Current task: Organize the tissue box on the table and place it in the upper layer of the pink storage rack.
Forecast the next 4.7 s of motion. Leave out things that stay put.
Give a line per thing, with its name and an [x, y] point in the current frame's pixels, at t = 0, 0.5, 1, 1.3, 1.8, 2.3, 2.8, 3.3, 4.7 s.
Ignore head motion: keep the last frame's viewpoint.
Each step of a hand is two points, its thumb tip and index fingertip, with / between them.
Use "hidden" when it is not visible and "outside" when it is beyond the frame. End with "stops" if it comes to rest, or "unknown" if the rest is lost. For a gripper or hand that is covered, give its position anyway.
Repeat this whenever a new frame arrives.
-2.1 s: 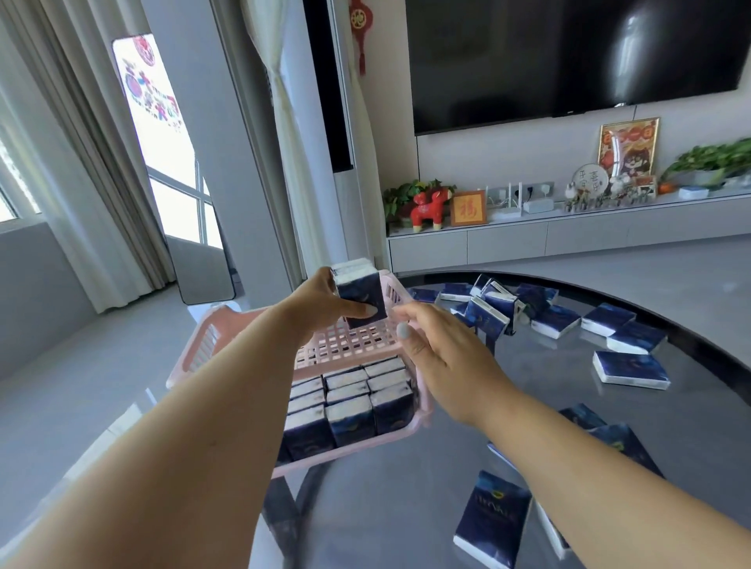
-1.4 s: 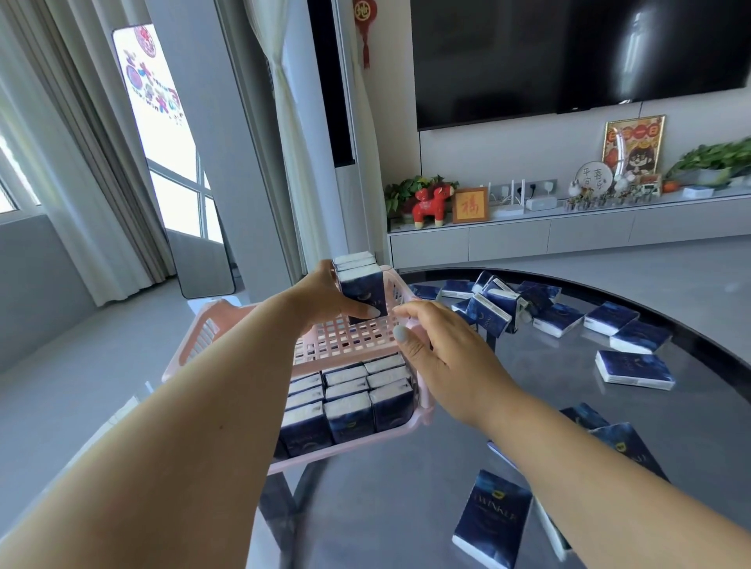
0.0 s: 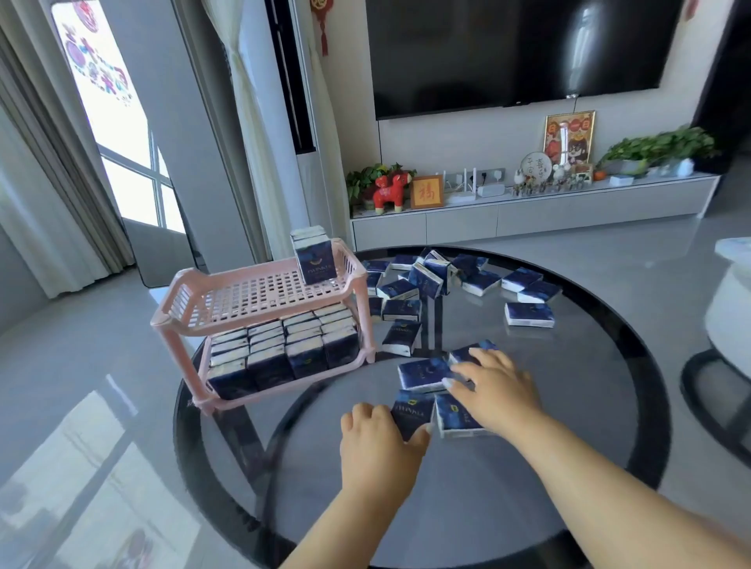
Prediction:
blue tissue pack: [412, 415] [371, 455] [357, 479] [350, 478] [360, 479] [369, 470] [358, 435] [381, 444] [300, 225]
blue tissue pack: [458, 415] [458, 415] [458, 415] [441, 474] [400, 468] [389, 476] [374, 434] [390, 458] [306, 235]
blue tissue pack: [494, 382] [490, 410] [465, 437] [451, 467] [414, 524] [407, 524] [397, 467] [400, 519] [310, 260]
left hand: [426, 423]/[395, 427] [373, 452]/[357, 445] [353, 473]/[348, 468] [339, 463]/[336, 448] [367, 476]/[368, 455] [416, 540]/[367, 438] [404, 477]/[374, 443] [420, 521]/[379, 449] [312, 273]/[298, 228]
right hand: [446, 373]/[450, 356] [484, 408]/[511, 389] [453, 412]/[471, 416] [434, 453]/[466, 446] [407, 530]/[399, 457] [409, 493]/[404, 431] [447, 469]/[423, 418] [411, 500]/[393, 439] [387, 434]/[382, 410]

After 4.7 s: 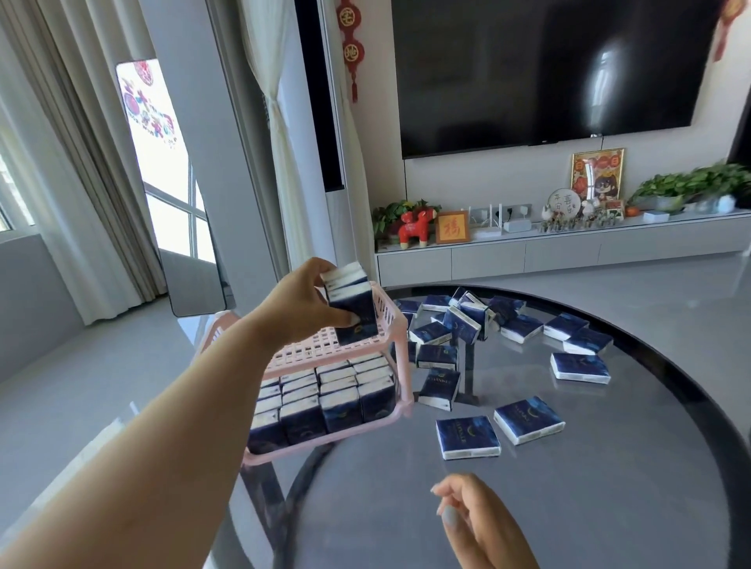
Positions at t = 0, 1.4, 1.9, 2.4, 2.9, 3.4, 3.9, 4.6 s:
blue tissue pack: [341, 272] [352, 288] stops
blue tissue pack: [346, 282] [356, 295] stops
blue tissue pack: [467, 436] [467, 436] [457, 437] [426, 443] [350, 320] [363, 323] stops
left hand: [353, 323]/[338, 276] [360, 299]/[338, 273] [406, 425]/[403, 415] [413, 448]/[406, 456] [335, 312]/[333, 295] [346, 312]/[352, 292] [344, 293]/[338, 286] [302, 257]/[358, 280]
right hand: [441, 519]/[430, 483] [436, 514]/[433, 493] [458, 446]/[458, 403] [416, 475]/[427, 431] [400, 329]/[399, 301] [395, 353]/[387, 306] [398, 271]/[392, 283] [379, 224]/[371, 263]

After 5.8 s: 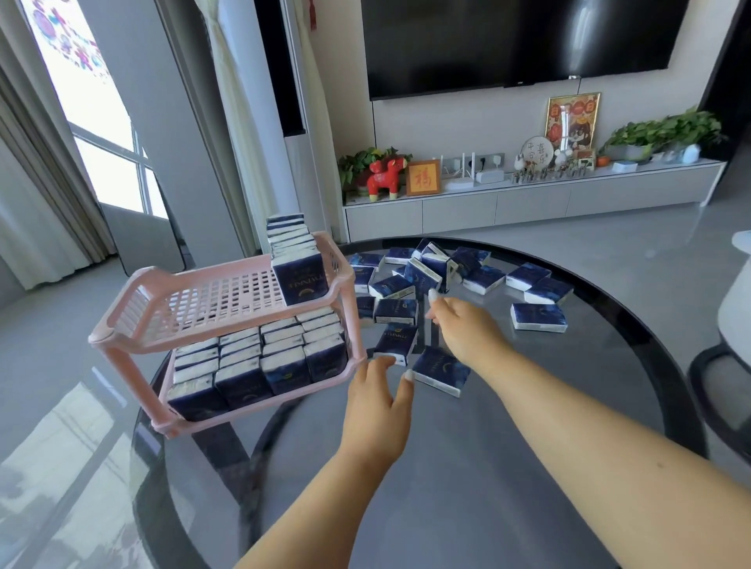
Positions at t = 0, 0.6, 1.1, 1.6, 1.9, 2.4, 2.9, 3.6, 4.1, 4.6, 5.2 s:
blue tissue pack: [441, 371] [441, 371] [483, 404] [535, 437] stops
blue tissue pack: [395, 343] [395, 343] [435, 387] [469, 450] [469, 450] [469, 450] [469, 450] [469, 450] [469, 450] [449, 455] [399, 486]
blue tissue pack: [395, 311] [395, 311] [395, 311] [395, 311] [461, 383] [457, 411] stops
blue tissue pack: [365, 306] [364, 312] [407, 345] [422, 374] [411, 408] [411, 461] [411, 461] [411, 461] [399, 478] [373, 455] [387, 444]
blue tissue pack: [392, 286] [410, 295] [424, 301] [420, 320] [409, 361] [392, 442] stops
blue tissue pack: hidden hidden hidden hidden hidden hidden [403, 305] [411, 374] [394, 390] stops
blue tissue pack: [422, 277] [422, 277] [422, 277] [422, 277] [422, 277] [425, 279] [444, 320] [447, 350] [449, 384] stops
left hand: [408, 369]/[396, 357] [397, 356]/[398, 348] [393, 360]/[399, 363] [397, 359]/[405, 363] [388, 347]/[404, 342] [389, 349]/[411, 351] [387, 350]/[407, 353] [381, 362]/[387, 383] [397, 479]/[352, 479] [390, 521]/[356, 526] outside/[388, 505]
right hand: [433, 288]/[434, 319] [358, 300]/[352, 300] [408, 340]/[394, 328] [415, 310]/[409, 308] [409, 348]/[395, 355] [417, 267]/[417, 248] [389, 288]/[387, 293] [389, 363]/[390, 366] [446, 414]/[479, 413] [446, 500]/[481, 487] [440, 527]/[431, 487]

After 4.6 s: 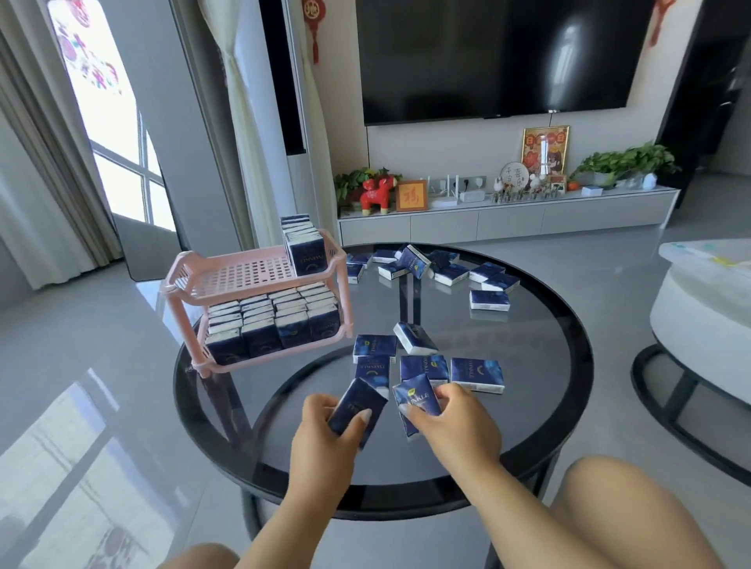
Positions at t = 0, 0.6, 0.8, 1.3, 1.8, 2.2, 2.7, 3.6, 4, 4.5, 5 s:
blue tissue pack: [476, 374] [476, 374] [465, 369] [471, 382] [397, 426] [385, 417] [395, 422] [272, 303] [243, 244] [269, 251] [274, 255]
blue tissue pack: [417, 402] [377, 422] [368, 417] [366, 414] [368, 406] [371, 404] [386, 393] [261, 280] [234, 218] [261, 230] [270, 234]
blue tissue pack: [358, 411] [370, 403] [357, 397] [355, 395] [358, 395] [360, 394] [378, 379] [253, 267] [227, 209] [257, 222] [267, 226]
left hand: [366, 408]/[343, 410] [387, 441]/[365, 400] [370, 428]/[354, 398] [372, 432]/[351, 399] [363, 422]/[349, 398] [389, 447]/[359, 401] [399, 449]/[366, 399] [286, 318]/[259, 280] [254, 252]/[225, 223] [275, 258]/[258, 235] [279, 266]/[269, 240]
right hand: [404, 401]/[430, 396] [397, 407]/[393, 386] [454, 361]/[470, 339] [461, 386]/[486, 380] [400, 438]/[391, 405] [391, 434]/[397, 383] [394, 407]/[377, 386] [360, 300]/[350, 304] [329, 242]/[330, 233] [328, 256]/[333, 241] [328, 259]/[333, 240]

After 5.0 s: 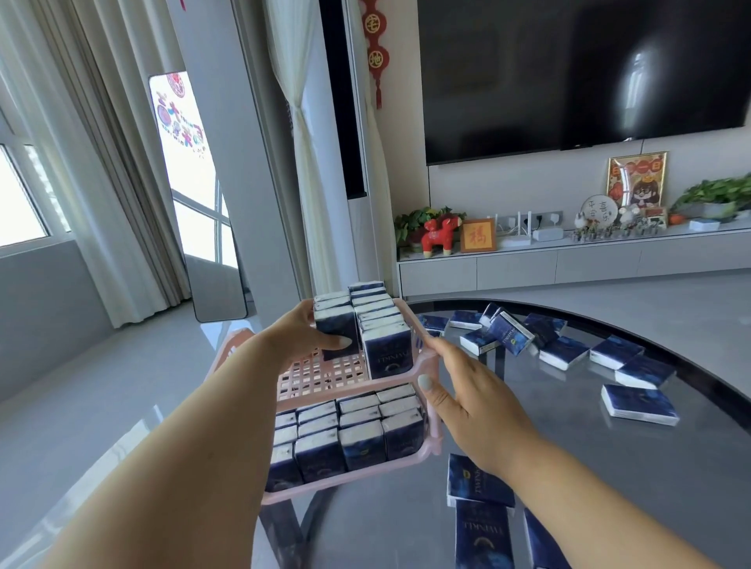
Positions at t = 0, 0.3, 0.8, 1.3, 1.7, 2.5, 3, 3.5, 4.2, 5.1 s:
blue tissue pack: [338, 332] [337, 333] [340, 357] stops
blue tissue pack: [483, 536] [483, 536] [483, 536] [483, 536] outside outside outside outside outside [406, 413]
blue tissue pack: [479, 481] [479, 481] [479, 481] [479, 481] [479, 481] [479, 481] [479, 481] [479, 481] [450, 553] [450, 562]
blue tissue pack: [541, 479] [541, 479] [541, 479] [541, 479] [532, 494] [513, 524] [510, 546] outside outside [427, 438]
left hand: [345, 350]/[333, 312] [351, 352]/[326, 313] [327, 344]/[298, 296] [333, 334]/[289, 302] [477, 523]/[435, 481] outside outside outside outside [322, 360]/[330, 389]
right hand: [426, 375]/[421, 329] [425, 372]/[422, 330] [439, 365]/[433, 335] [508, 371]/[500, 364] [477, 488]/[472, 459] [514, 535]/[541, 520] outside/[518, 518] outside [440, 538]/[456, 501] [427, 447]/[433, 399]

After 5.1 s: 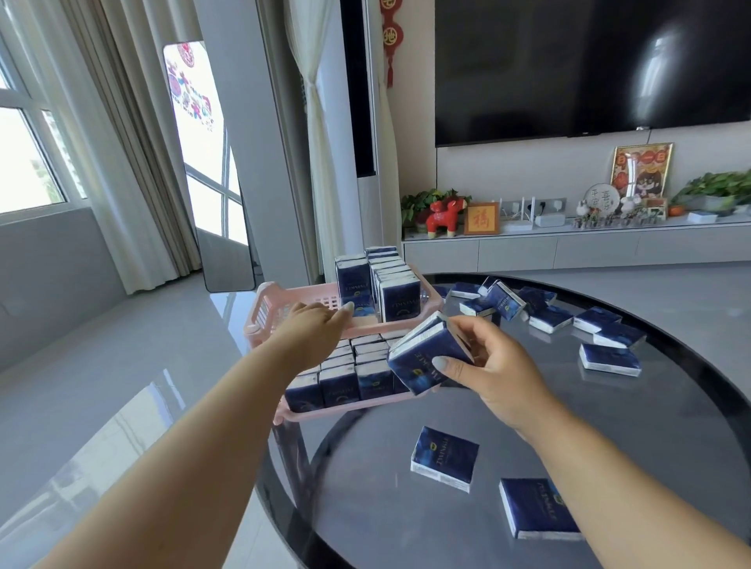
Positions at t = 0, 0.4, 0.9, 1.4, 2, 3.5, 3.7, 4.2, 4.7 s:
blue tissue pack: [539, 508] [539, 508] [539, 508] [539, 508] [539, 508] [539, 508] [539, 508] [546, 515] [494, 528]
blue tissue pack: [417, 337] [406, 335] [400, 342] [357, 251] [351, 277] stops
blue tissue pack: [445, 458] [445, 458] [445, 458] [445, 458] [445, 458] [445, 458] [445, 458] [452, 463] [436, 481]
blue tissue pack: [432, 358] [421, 361] [416, 369] [381, 271] [362, 303] [358, 299] stops
left hand: [346, 302]/[350, 330] [346, 289]/[354, 300] [348, 285]/[356, 294] [324, 254]/[350, 275] [303, 249]/[340, 264] [318, 259]/[331, 270] [364, 302]/[368, 311] [451, 455]/[429, 425] [433, 480]/[433, 467]
right hand: [432, 362]/[438, 327] [419, 366]/[427, 327] [414, 376]/[419, 333] [374, 274]/[374, 237] [351, 304]/[351, 269] [355, 268]/[370, 251] [400, 312]/[411, 299] [539, 523]/[542, 483] [495, 540]/[500, 508]

